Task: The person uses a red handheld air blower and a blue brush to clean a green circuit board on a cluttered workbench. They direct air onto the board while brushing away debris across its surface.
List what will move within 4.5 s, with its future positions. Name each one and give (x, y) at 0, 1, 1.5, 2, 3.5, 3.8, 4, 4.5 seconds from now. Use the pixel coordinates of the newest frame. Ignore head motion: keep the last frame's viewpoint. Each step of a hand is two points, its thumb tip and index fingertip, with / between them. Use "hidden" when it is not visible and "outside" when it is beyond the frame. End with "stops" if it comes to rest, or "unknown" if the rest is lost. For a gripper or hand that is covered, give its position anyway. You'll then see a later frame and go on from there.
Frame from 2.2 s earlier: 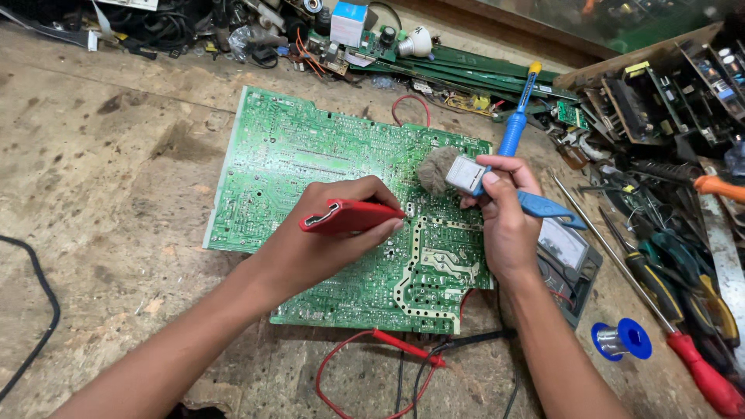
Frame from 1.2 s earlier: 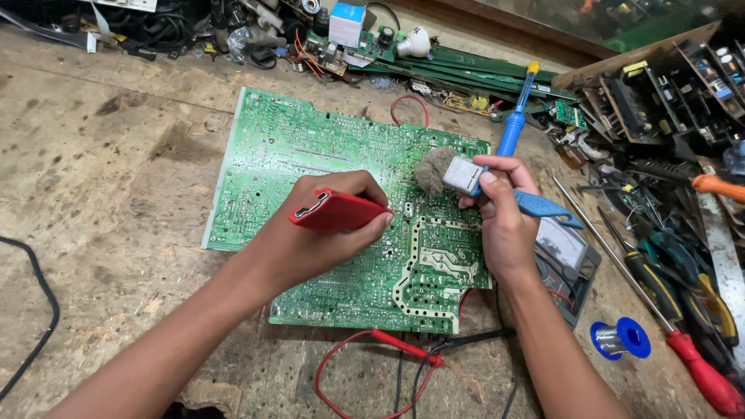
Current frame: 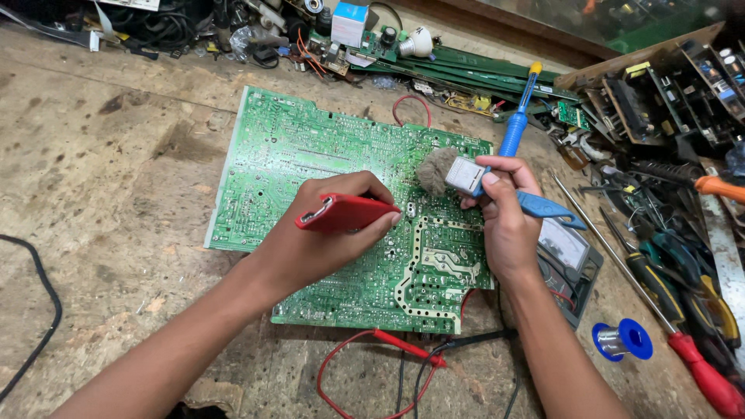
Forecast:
red handheld tool: (348, 213) (354, 211) (338, 209) (352, 220) (364, 237) stops
blue-handled brush: (501, 191) (499, 192) (475, 209) (505, 193) stops
left hand: (397, 221)/(390, 217) (400, 210)/(393, 208) (387, 194)/(381, 189) (399, 208)/(395, 200) (412, 239)/(409, 238) (415, 240)/(412, 238) (415, 242)/(411, 239) (411, 244)/(408, 243)
right hand: (488, 176)/(481, 166) (485, 177)/(479, 166) (456, 198)/(456, 181) (495, 175)/(492, 163) stops

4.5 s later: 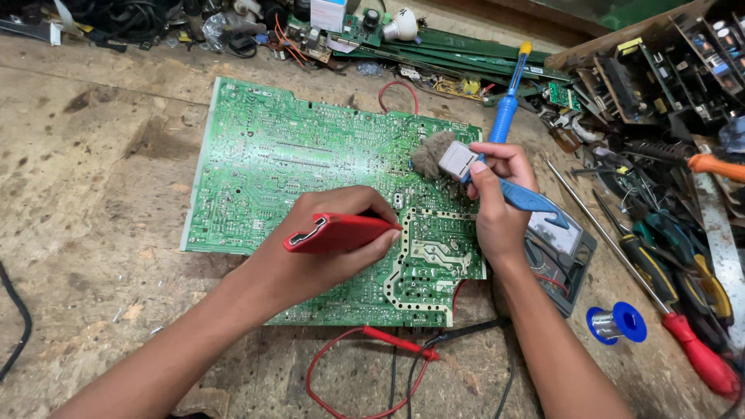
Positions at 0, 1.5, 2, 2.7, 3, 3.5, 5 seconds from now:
red handheld tool: (342, 232) (331, 224) (327, 220) (319, 216) (302, 207) (313, 215) (319, 222)
blue-handled brush: (490, 182) (481, 195) (479, 196) (479, 198) (480, 207) (474, 205) (472, 204)
left hand: (394, 238)/(391, 236) (387, 217)/(382, 215) (383, 221)/(379, 218) (379, 224)/(373, 223) (379, 218)/(366, 215) (379, 236)/(373, 233) (385, 247)/(380, 242)
right hand: (478, 161)/(474, 151) (452, 172)/(458, 167) (451, 175)/(454, 167) (448, 176)/(451, 170) (444, 190)/(447, 181) (440, 186)/(443, 177) (436, 187)/(439, 180)

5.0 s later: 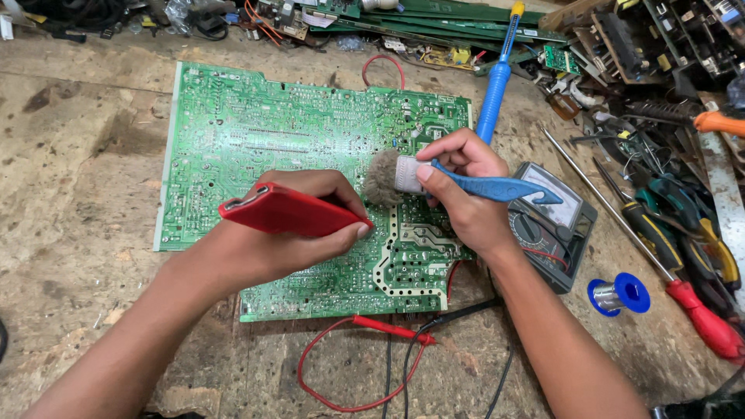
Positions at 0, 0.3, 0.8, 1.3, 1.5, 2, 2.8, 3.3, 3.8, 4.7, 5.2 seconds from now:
red handheld tool: (294, 213) (292, 212) (287, 212) (274, 204) (267, 198) (264, 195) (241, 166) (268, 190) (240, 175) (247, 175) (241, 171)
blue-handled brush: (460, 183) (460, 184) (459, 182) (459, 183) (459, 183) (457, 182) (428, 207) (439, 194) stops
left hand: (366, 235)/(362, 229) (367, 236)/(364, 227) (361, 238)/(357, 233) (347, 240)/(335, 235) (343, 231)/(331, 227) (339, 230)/(334, 220) (303, 197)/(294, 191) (326, 229)/(319, 221) (312, 226)/(310, 214) (313, 229)/(312, 215) (307, 226)/(306, 212)
right hand: (420, 167)/(424, 159) (418, 167)/(423, 159) (419, 167)/(423, 159) (419, 167)/(423, 160) (419, 167)/(423, 160) (419, 168)/(423, 159) (395, 193)/(401, 178) (404, 174)/(402, 167) stops

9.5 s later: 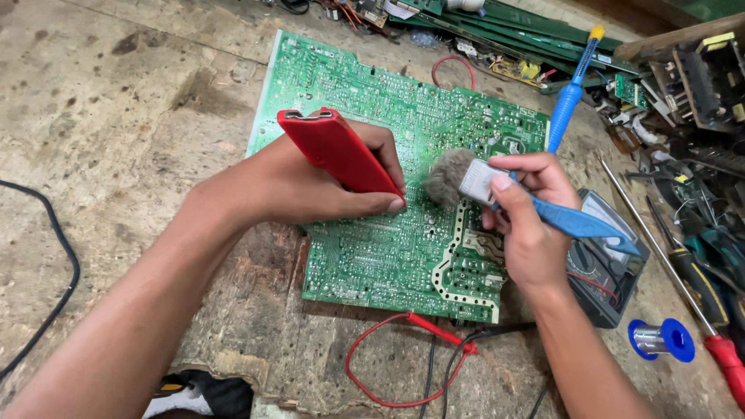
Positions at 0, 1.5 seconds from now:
red handheld tool: (345, 156) (358, 168)
left hand: (400, 214)/(396, 198) (400, 227)/(400, 213)

